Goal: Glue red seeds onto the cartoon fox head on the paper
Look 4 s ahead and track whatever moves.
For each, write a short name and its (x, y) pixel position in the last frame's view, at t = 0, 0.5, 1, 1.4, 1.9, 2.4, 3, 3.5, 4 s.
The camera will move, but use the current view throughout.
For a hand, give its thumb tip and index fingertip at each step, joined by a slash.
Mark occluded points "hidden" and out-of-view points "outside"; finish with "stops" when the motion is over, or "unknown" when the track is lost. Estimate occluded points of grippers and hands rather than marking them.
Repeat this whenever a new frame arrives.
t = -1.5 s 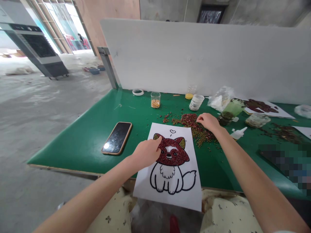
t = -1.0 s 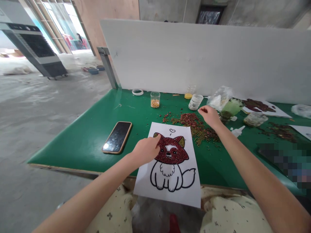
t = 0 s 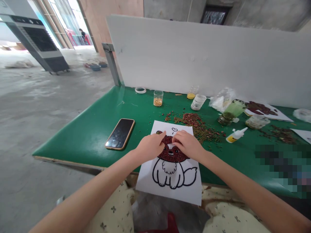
left hand: (160, 142)/(165, 132) (160, 143)/(165, 134) (161, 144)/(165, 138) (161, 148)/(169, 141) (161, 149)/(169, 144) (162, 151)/(171, 143) (162, 151)/(170, 141) (160, 150)/(164, 139) (162, 151)/(170, 141)

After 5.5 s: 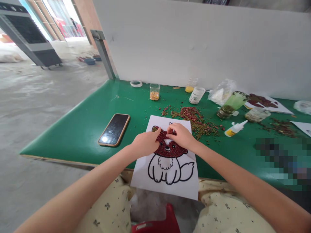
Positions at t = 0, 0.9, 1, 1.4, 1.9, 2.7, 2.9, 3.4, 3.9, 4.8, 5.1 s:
red seed: hidden hidden hidden hidden hidden (202, 113) (203, 112) (171, 138) stops
left hand: (155, 141)/(161, 129) (156, 141)/(160, 128) (156, 141)/(160, 128) (157, 143)/(162, 131) (153, 143)/(159, 131) (152, 141)/(158, 130) (151, 140)/(157, 129) (148, 141)/(154, 127) (149, 141)/(157, 129) (149, 142)/(158, 132) (150, 143)/(158, 132)
right hand: (167, 135)/(169, 135) (200, 110)/(206, 109) (201, 111)/(206, 110) (202, 110)/(203, 109) (205, 110)/(205, 109) (203, 113)/(202, 114) (204, 111)/(202, 112) (173, 139)/(172, 142) stops

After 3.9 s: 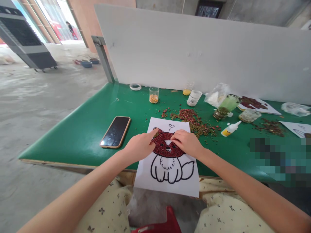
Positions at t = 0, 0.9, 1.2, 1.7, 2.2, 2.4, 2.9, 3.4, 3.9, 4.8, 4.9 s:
left hand: (151, 142)/(158, 130) (152, 143)/(159, 133) (152, 143)/(159, 134) (152, 143)/(159, 134) (152, 144)/(159, 134) (152, 144)/(159, 134) (153, 144)/(159, 135) (154, 145)/(159, 136) (155, 144)/(162, 136) stops
right hand: (173, 139)/(172, 142) (174, 139)/(173, 141) (174, 139)/(173, 142) (174, 138)/(172, 141) (174, 139)/(173, 141) (174, 139)/(173, 141) (175, 138)/(174, 140) (179, 129)/(177, 130) (199, 110)/(201, 111) (198, 114)/(196, 116) (198, 115)/(196, 116)

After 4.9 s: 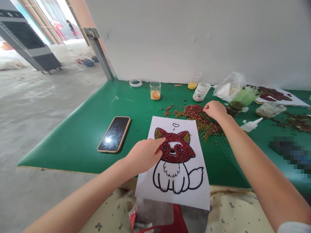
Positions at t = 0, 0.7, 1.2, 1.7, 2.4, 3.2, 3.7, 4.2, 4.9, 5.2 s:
red seed: (203, 111) (178, 141) (178, 142) (178, 141) (180, 139) (179, 139) (178, 141) hidden hidden hidden
right hand: (206, 111)/(204, 112) (179, 139)/(179, 143) (180, 140)/(180, 145) (181, 140)/(181, 143) (182, 138)/(182, 141) (181, 138)/(182, 140) (181, 140)/(181, 142) (198, 118)/(196, 119) (205, 107)/(201, 107) (203, 107)/(198, 106)

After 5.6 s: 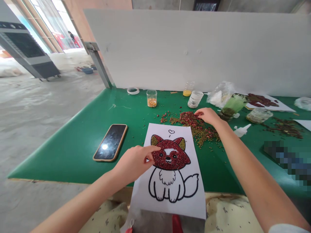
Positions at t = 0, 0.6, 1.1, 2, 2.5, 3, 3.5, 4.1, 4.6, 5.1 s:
red seed: hidden (198, 115) (197, 117) (174, 149) stops
right hand: (199, 116)/(194, 116) (199, 115)/(197, 115) (198, 116)/(197, 118) (176, 149)/(176, 152) (177, 147)/(177, 150) stops

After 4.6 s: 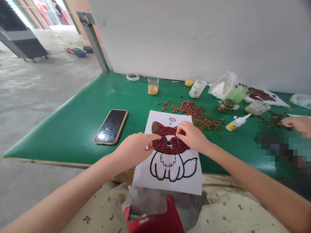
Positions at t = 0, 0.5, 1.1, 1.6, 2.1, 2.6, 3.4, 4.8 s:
right hand: (180, 134)/(181, 136) (180, 133)/(179, 136) (179, 134)/(179, 138) (179, 130)/(178, 133) (180, 137)/(174, 136) (181, 137)/(174, 135) (182, 141)/(175, 136) (208, 107)/(205, 108)

